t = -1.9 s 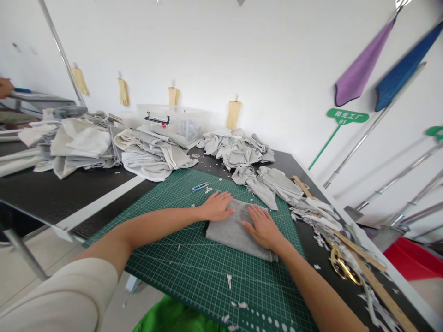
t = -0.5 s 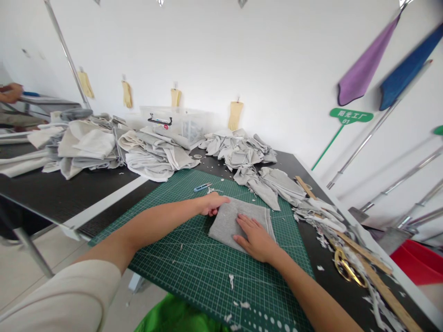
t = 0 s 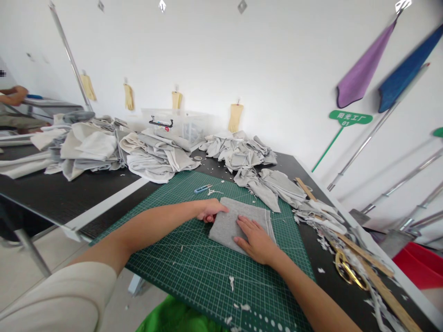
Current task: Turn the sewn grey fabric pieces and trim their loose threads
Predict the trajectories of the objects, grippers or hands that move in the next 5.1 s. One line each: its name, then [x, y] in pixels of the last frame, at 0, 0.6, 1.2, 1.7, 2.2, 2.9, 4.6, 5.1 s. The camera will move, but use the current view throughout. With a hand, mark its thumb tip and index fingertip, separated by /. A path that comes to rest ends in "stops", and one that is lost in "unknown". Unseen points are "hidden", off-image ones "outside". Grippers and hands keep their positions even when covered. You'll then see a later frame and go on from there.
small folded grey fabric piece: [239, 226] [238, 223] [247, 226] [258, 237] [258, 226] [266, 231] [214, 170] [186, 158]
left hand: [230, 211]/[221, 215] [226, 212]/[223, 213] [248, 207]/[242, 210] [278, 224]/[263, 223] [253, 205]/[243, 213] [261, 233]/[259, 227] [208, 158]/[208, 159] [188, 151]/[188, 148]
right hand: [237, 239]/[236, 221] [238, 242]/[239, 224] [231, 258]/[239, 234] [233, 276]/[246, 272] [240, 244]/[250, 241] [240, 256]/[253, 250] unknown

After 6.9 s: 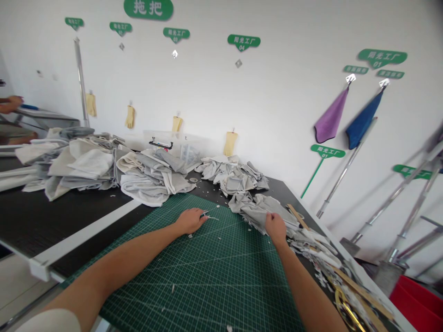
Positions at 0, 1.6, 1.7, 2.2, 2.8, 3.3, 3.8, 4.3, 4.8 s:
left hand: [207, 217]/[204, 215] [206, 217]/[202, 216] [207, 217]/[203, 216] [206, 217]/[202, 215] [216, 217]/[217, 201] [223, 213]/[224, 203] [229, 220]/[232, 209] [229, 226]/[223, 200] [228, 235]/[235, 225]

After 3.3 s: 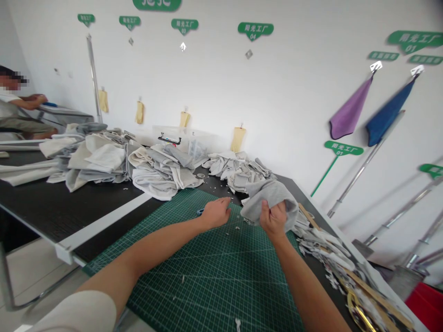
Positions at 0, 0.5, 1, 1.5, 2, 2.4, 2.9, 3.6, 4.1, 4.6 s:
large sewn grey fabric piece: [269, 203] [267, 199] [263, 200] [266, 196] [254, 208] [258, 212] [261, 211] [281, 215] [288, 228] [303, 234]
left hand: [233, 208]/[233, 198] [239, 216]/[242, 205] [239, 221]/[234, 195] [238, 230]/[245, 220] [244, 201]/[245, 196] [256, 178]/[257, 184] [276, 183]/[279, 167] [267, 171]/[274, 151] [268, 165]/[266, 167] [304, 177]/[285, 178]
right hand: [264, 202]/[261, 199] [260, 202]/[257, 197] [275, 191]/[269, 191] [278, 187]/[271, 188] [268, 198]/[266, 210] [274, 204]/[268, 199] [259, 202]/[267, 187] [309, 165]/[314, 188] [282, 200]/[292, 184] [331, 168]/[342, 191]

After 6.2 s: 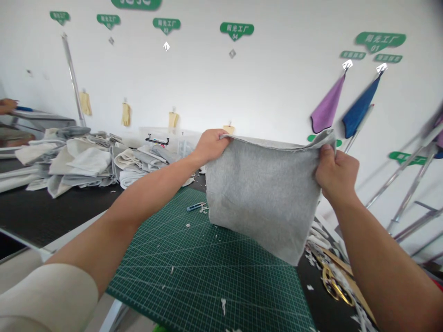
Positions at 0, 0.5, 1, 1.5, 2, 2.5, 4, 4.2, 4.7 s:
large sewn grey fabric piece: [263, 194] [262, 195] [273, 181] [252, 249] [240, 279] [232, 284] [220, 278] stops
left hand: [230, 139]/[231, 143] [229, 141]/[231, 143] [234, 129]/[241, 127] [199, 223]/[209, 232] [176, 285]/[181, 301] [213, 245]/[215, 247] [215, 225]/[213, 223] [215, 226]/[216, 217] [213, 229]/[216, 221]
right hand: [326, 147]/[327, 165] [329, 151]/[328, 164] [347, 140]/[341, 153] [309, 294]/[287, 272] unknown

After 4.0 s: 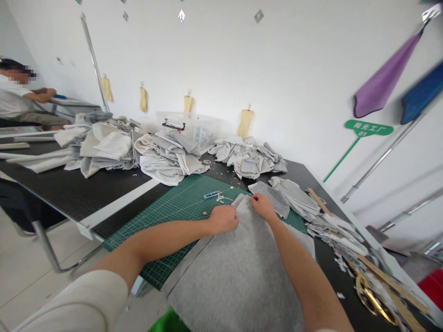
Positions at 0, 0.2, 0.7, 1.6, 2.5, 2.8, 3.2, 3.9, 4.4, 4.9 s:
left hand: [235, 218]/[233, 216] [235, 219]/[236, 210] [233, 221]/[236, 213] [232, 221]/[234, 213] [232, 221]/[234, 214] [232, 221]/[234, 214] [233, 211]/[236, 208] [226, 216]/[228, 214] stops
right hand: [252, 198]/[252, 201] [250, 198]/[251, 200] [244, 199]/[247, 197] [251, 202]/[251, 203] [249, 199]/[251, 200] [252, 199]/[254, 201] [251, 195]/[253, 197] [243, 192]/[245, 194] [243, 195]/[246, 190] [247, 219]/[249, 209]

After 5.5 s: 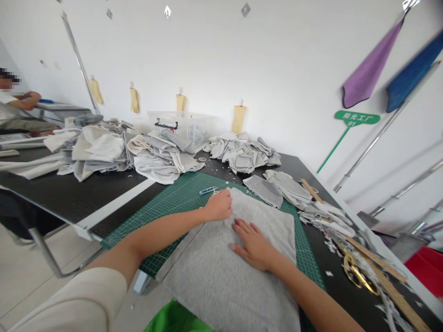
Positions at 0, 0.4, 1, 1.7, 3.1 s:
left hand: [229, 207]/[229, 207] [229, 211]/[230, 189] [222, 191]/[225, 175] [223, 201]/[228, 192] [211, 212]/[216, 198]

